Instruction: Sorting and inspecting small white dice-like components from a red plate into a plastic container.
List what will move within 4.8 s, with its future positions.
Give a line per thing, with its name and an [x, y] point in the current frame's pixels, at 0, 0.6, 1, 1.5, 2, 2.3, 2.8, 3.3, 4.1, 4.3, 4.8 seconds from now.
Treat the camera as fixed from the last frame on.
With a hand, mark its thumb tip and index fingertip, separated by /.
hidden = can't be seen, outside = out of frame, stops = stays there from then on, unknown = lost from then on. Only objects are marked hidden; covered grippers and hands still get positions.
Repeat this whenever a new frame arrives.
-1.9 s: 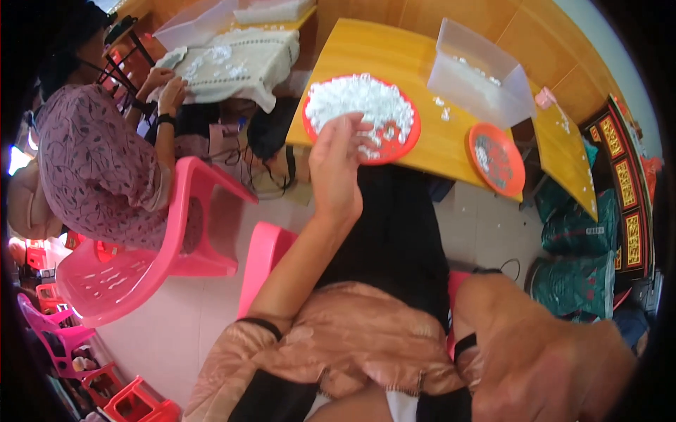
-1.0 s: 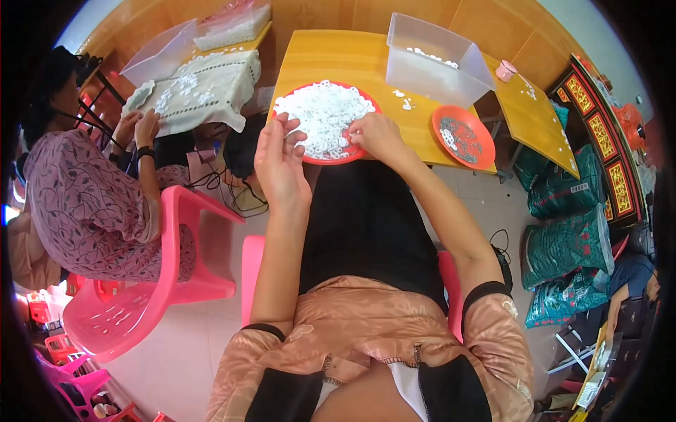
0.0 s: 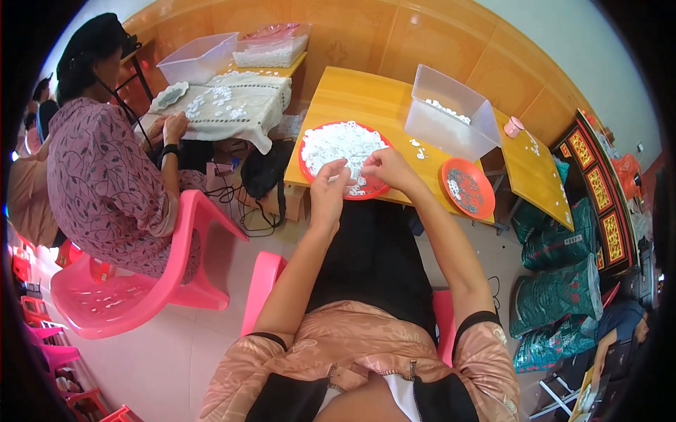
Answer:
left hand: [349, 168]/[350, 160] [345, 161]/[349, 155] [346, 161]/[349, 154] [335, 156]/[336, 148] [346, 164]/[345, 155] [380, 182]/[381, 172] [387, 190]/[389, 178] stops
right hand: [367, 174]/[371, 171] [375, 167]/[375, 162] [376, 180]/[381, 171] [383, 178]/[386, 176] [373, 179]/[380, 174] [391, 183]/[395, 182] [410, 194]/[411, 181] stops

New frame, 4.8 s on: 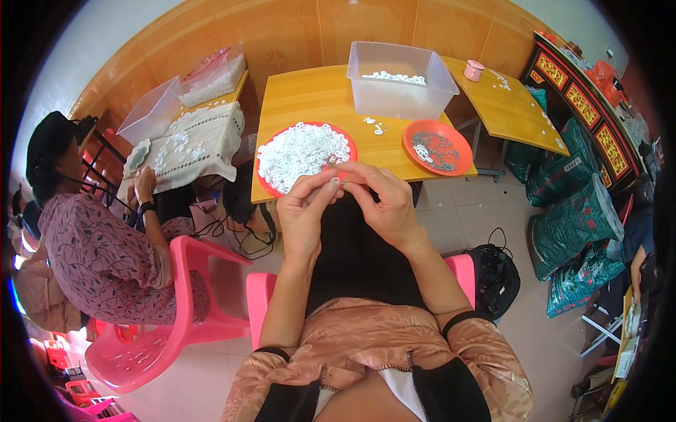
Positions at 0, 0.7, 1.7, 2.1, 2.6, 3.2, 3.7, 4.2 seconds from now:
small white plastic ring piece: [336, 180] [341, 184] [338, 180] [341, 180] [344, 184] [249, 163] [240, 169] [245, 168]
left hand: [336, 186]/[336, 173] [341, 188]/[341, 175] [339, 183]/[338, 172] [340, 183]/[340, 172] [345, 187]/[344, 178] [249, 170]/[246, 162] [238, 173]/[236, 165] [243, 172]/[242, 163]
right hand: [355, 185]/[351, 168] [357, 185]/[358, 171] [352, 184]/[353, 176] [357, 183]/[355, 180] [358, 185]/[355, 184] [354, 175]/[354, 174] [341, 163]/[339, 162] [329, 176]/[330, 172]

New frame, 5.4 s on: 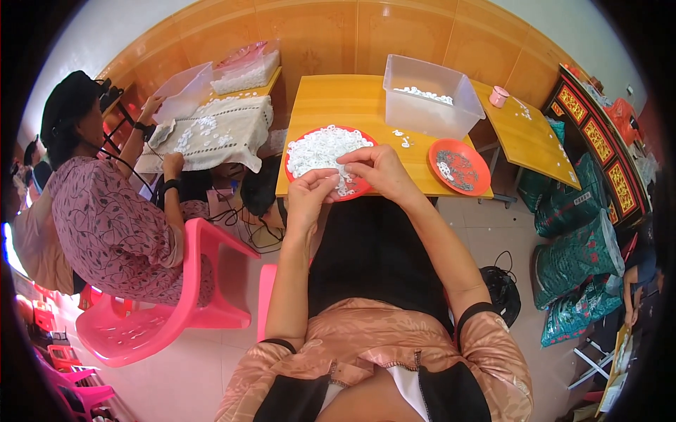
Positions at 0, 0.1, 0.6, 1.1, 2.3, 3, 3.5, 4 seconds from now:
small white plastic ring piece: [338, 175] [339, 174] [332, 174] [347, 177] [353, 193] [355, 193] [359, 192] [366, 197]
small white dice-like plastic housing: hidden hidden hidden [349, 175] [359, 191] [367, 189] [368, 185] [377, 200]
left hand: [338, 178]/[339, 173] [341, 178]/[341, 175] [335, 177]/[335, 174] [349, 182]/[351, 178] [349, 181]/[351, 182] [350, 184]/[356, 186] [352, 184]/[359, 188] [358, 186]/[365, 189]
right hand: [352, 168]/[344, 161] [351, 169]/[344, 164] [361, 169]/[359, 164] [358, 176]/[351, 175] [370, 195]/[364, 186] [373, 198]/[368, 186] [389, 186]/[371, 183] [400, 180]/[368, 175]

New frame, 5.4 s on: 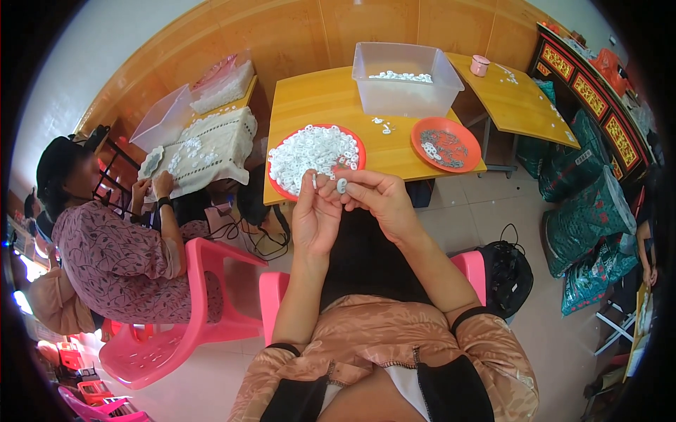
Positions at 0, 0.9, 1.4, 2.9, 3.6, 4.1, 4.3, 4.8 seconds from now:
small white plastic ring piece: [315, 180] [319, 183] [341, 182] [343, 179] [341, 180] [337, 192] [338, 195] [341, 190]
small white dice-like plastic housing: [342, 186] [344, 185] [351, 175] [351, 170] [345, 178] [341, 189] [341, 193] [344, 188]
left hand: [305, 176]/[314, 175] [307, 178]/[316, 178] [333, 182]/[335, 175] [344, 185]/[338, 177] [344, 189]/[333, 181] [346, 197]/[350, 177] [348, 205]/[352, 183] [346, 197]/[350, 178]
right hand: [353, 186]/[342, 175] [353, 185]/[347, 174] [360, 178]/[352, 168] [367, 171]/[358, 163] [359, 182]/[363, 167] [358, 190]/[383, 187] [357, 196]/[387, 189] [356, 190]/[352, 203]

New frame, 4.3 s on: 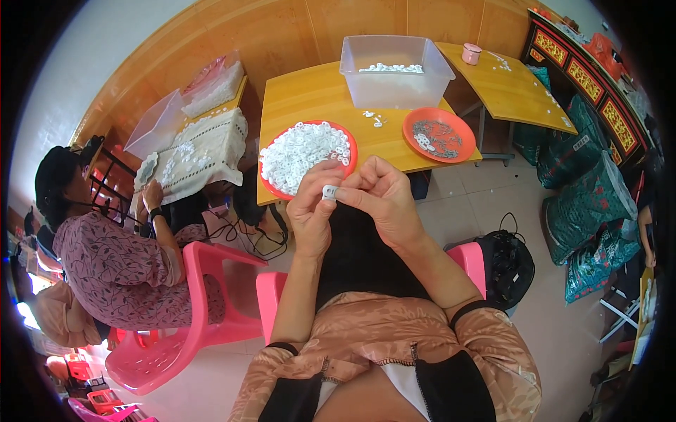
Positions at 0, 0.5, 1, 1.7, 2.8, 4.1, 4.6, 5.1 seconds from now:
small white plastic ring piece: [326, 194] [329, 188] [325, 186] [328, 190] [338, 110] hidden hidden hidden
small white dice-like plastic housing: [330, 192] [332, 186] [332, 186] [334, 191] [339, 109] hidden hidden hidden
left hand: [338, 203]/[341, 181] [335, 195]/[340, 175] [321, 195]/[334, 171] [320, 190]/[340, 175] [288, 173]/[295, 165] [264, 174]/[272, 169] [267, 173]/[274, 168] [272, 172]/[278, 168]
right hand: [346, 194]/[376, 185] [344, 187]/[341, 201] [342, 198]/[346, 192] [336, 201]/[343, 193] [348, 111]/[351, 126] [336, 158]/[338, 156] [339, 155]/[339, 153] [336, 162]/[340, 157]

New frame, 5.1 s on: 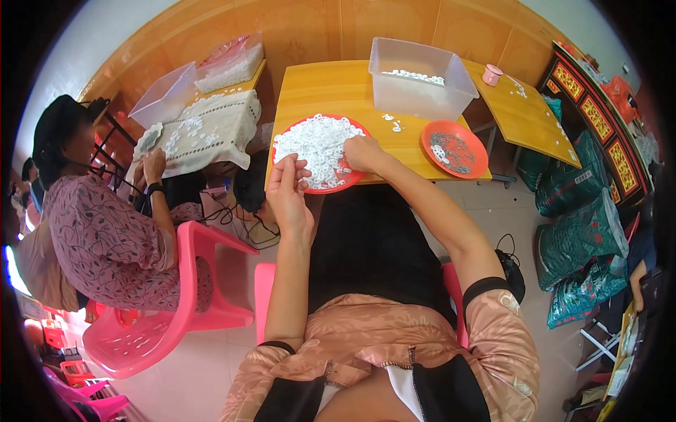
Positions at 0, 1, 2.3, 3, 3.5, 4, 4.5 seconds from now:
small white plastic ring piece: hidden hidden [353, 166] [358, 173] [359, 176] [379, 180] [364, 170]
left hand: [291, 159]/[297, 155] [341, 151]/[335, 152] [351, 171]/[353, 160] [356, 180]/[359, 166] [358, 181]/[360, 169] [376, 185]/[380, 177] [364, 175]/[370, 165]
right hand: [350, 159]/[354, 155] [368, 171]/[366, 167] [369, 184]/[360, 171] [383, 180]/[380, 167] [381, 183]/[381, 167] [388, 182]/[405, 182] [396, 167]/[401, 167]

